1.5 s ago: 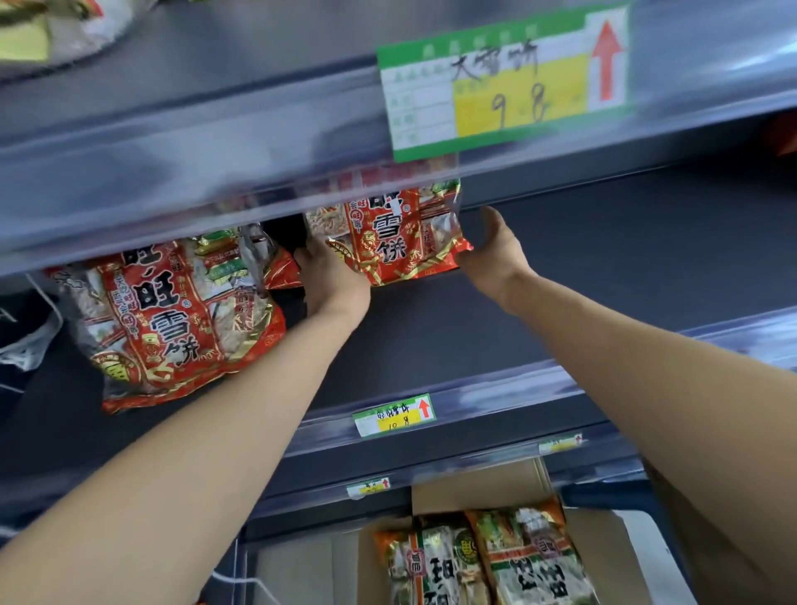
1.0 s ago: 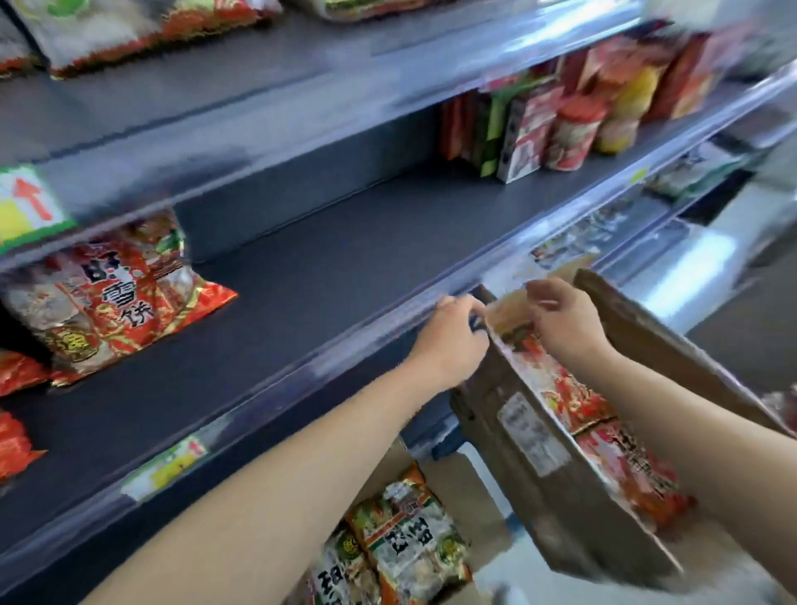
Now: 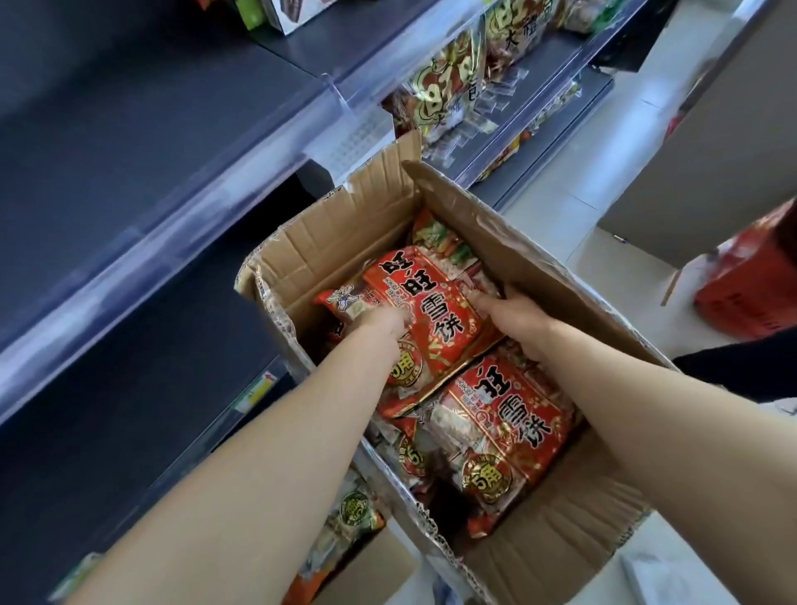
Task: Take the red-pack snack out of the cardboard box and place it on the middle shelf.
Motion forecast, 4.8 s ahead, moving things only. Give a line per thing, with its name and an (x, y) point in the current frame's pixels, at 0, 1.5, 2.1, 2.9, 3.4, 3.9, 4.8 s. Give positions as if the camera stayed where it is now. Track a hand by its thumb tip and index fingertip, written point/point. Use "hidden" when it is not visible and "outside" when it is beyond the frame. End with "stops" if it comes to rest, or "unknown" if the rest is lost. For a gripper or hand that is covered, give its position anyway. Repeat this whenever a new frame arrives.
red rice cracker pack: (417, 312) (28, 298) outside outside stops
red rice cracker pack: (498, 427) (498, 427) (498, 427) (498, 427) (498, 427) (497, 413) (516, 376)
left hand: (409, 320)/(395, 328) outside outside outside (412, 325)/(418, 327) (452, 377)/(456, 387) (450, 332)/(460, 322)
right hand: (465, 288)/(495, 288) outside outside outside (478, 331)/(487, 318) (514, 381)/(540, 367) (528, 340)/(556, 355)

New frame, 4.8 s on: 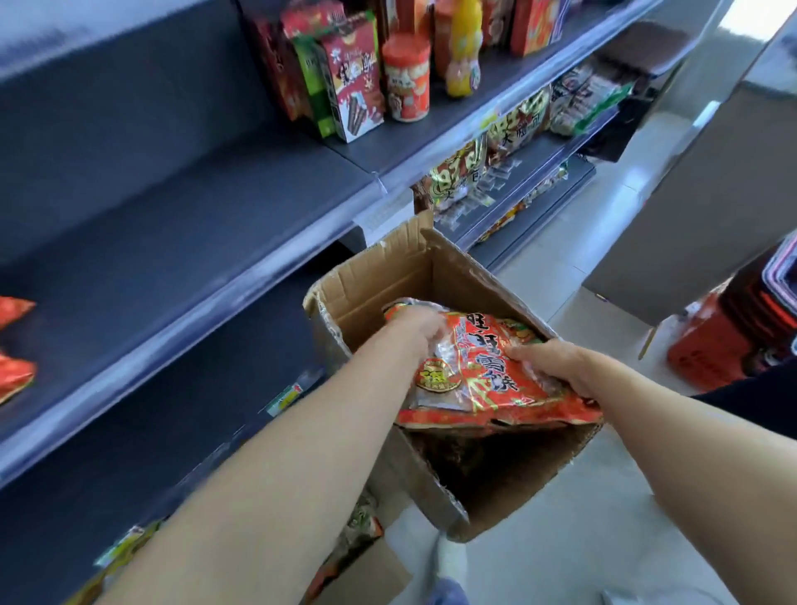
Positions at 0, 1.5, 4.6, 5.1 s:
red rice cracker pack: (486, 368) (87, 204) (75, 186) (75, 186)
red rice cracker pack: hidden hidden (422, 338) (402, 341)
left hand: (446, 338)/(451, 331) (5, 241)/outside unknown
right hand: (496, 349)/(518, 365) (130, 216)/(142, 164) (450, 325)/(454, 327) (456, 326)/(466, 321)

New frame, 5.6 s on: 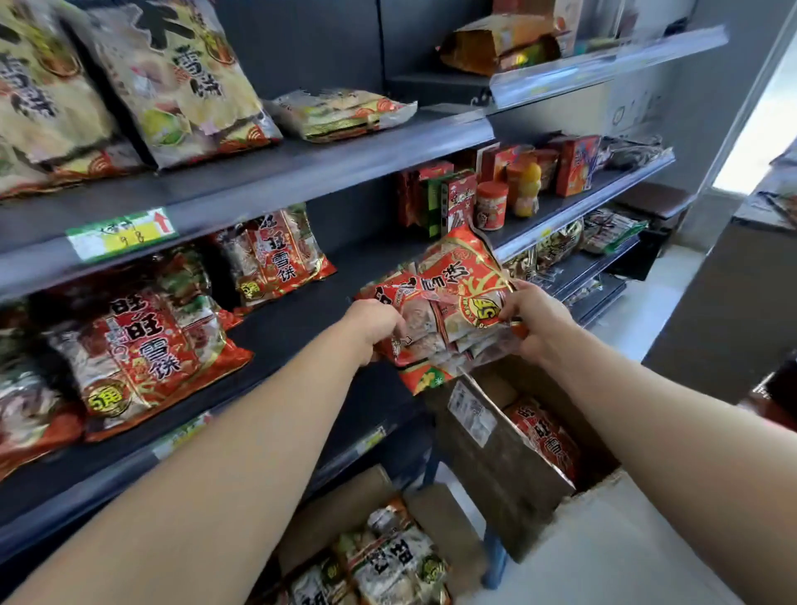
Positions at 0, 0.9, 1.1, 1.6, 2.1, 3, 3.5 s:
red rice cracker pack: (446, 309) (348, 327) (345, 327) (344, 316) (330, 324) (335, 316) (328, 320)
left hand: (403, 334)/(404, 323) (279, 340)/(278, 329) (280, 329)/(273, 303) (285, 320)/(272, 296) (262, 297)/(264, 277) (286, 270)/(284, 262) (317, 291)/(293, 318)
right hand: (505, 326)/(495, 282) (395, 319)/(381, 306) (361, 298)/(371, 310) (355, 283)/(364, 281) (357, 263)/(365, 270) (359, 286)/(362, 286) (357, 292)/(362, 298)

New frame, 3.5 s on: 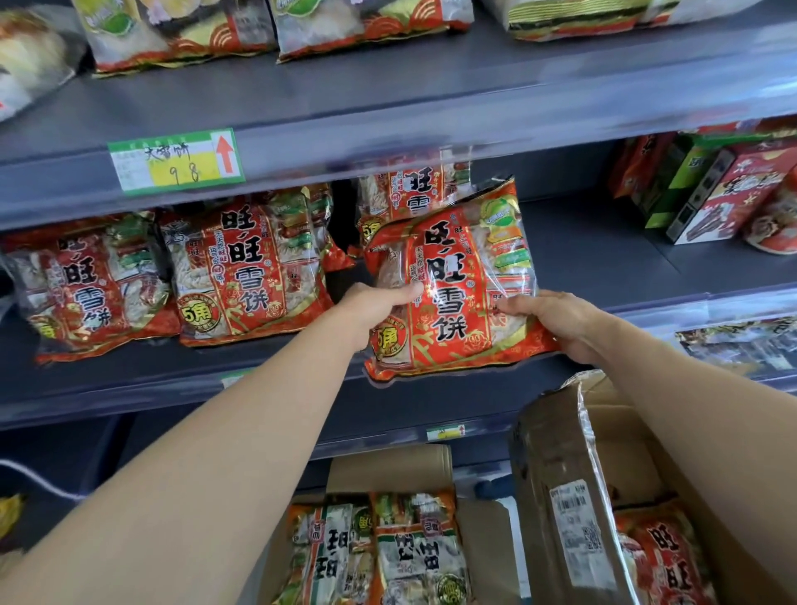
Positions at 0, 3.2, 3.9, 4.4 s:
red rice cracker pack: (455, 284) (390, 235) stops
red rice cracker pack: (663, 555) (660, 564) (723, 405) (638, 272)
left hand: (435, 287)/(398, 299) (654, 528)/(633, 514) (680, 333)/(686, 340) (594, 304)/(518, 226)
right hand: (491, 305)/(497, 309) (686, 567)/(677, 549) outside/(749, 362) (691, 263)/(691, 267)

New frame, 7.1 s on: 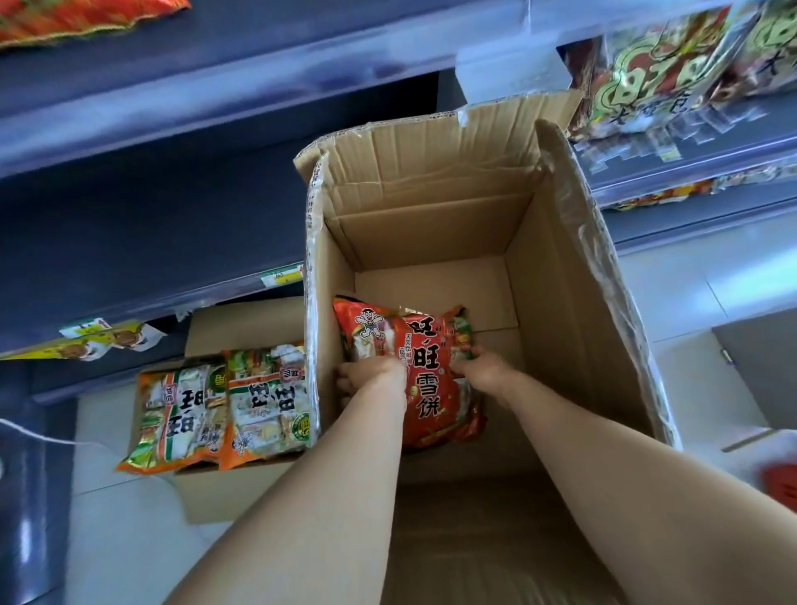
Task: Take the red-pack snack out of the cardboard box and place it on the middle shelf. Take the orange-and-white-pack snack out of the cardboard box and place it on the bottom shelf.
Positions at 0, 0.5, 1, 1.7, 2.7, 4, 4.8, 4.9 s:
red rice cracker pack: (415, 372) (438, 364) (462, 253) outside outside outside stops
left hand: (389, 362)/(350, 372) (398, 336)/(372, 337) (430, 231)/(384, 216) outside outside outside outside outside
right hand: (448, 360)/(451, 360) (460, 338)/(457, 355) (514, 254)/(503, 271) outside outside (162, 46)/outside (12, 412)/(44, 375) (46, 403)/(77, 371)

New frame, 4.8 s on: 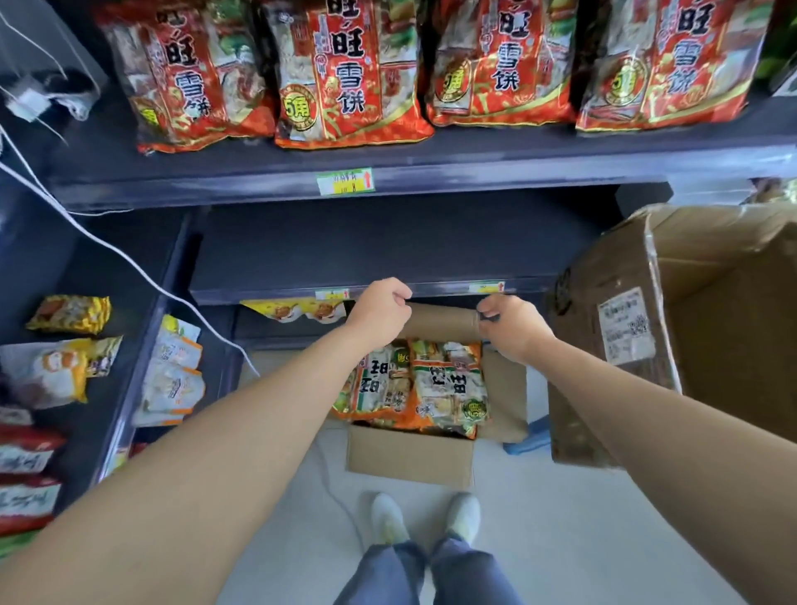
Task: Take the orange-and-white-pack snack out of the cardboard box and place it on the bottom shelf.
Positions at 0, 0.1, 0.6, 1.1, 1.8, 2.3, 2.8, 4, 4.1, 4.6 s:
orange-and-white rice cracker pack: (446, 387) (446, 387) (446, 387) (447, 392) (450, 368) (444, 330) (457, 264) (475, 194) stops
left hand: (402, 306)/(410, 295) (405, 306)/(413, 298) (422, 332)/(426, 327) (424, 362)/(414, 355) (441, 357)/(435, 316) (449, 318)/(468, 295) (430, 263)/(398, 230) (448, 197)/(441, 194) (449, 192)/(439, 189) (446, 216)/(451, 209)
right hand: (484, 321)/(479, 307) (485, 322)/(482, 310) (476, 338)/(475, 332) (463, 364)/(469, 359) (455, 353)/(477, 330) (466, 332)/(471, 318) (480, 270)/(486, 261) (498, 203)/(520, 192) (494, 198)/(515, 184) (477, 222)/(484, 210)

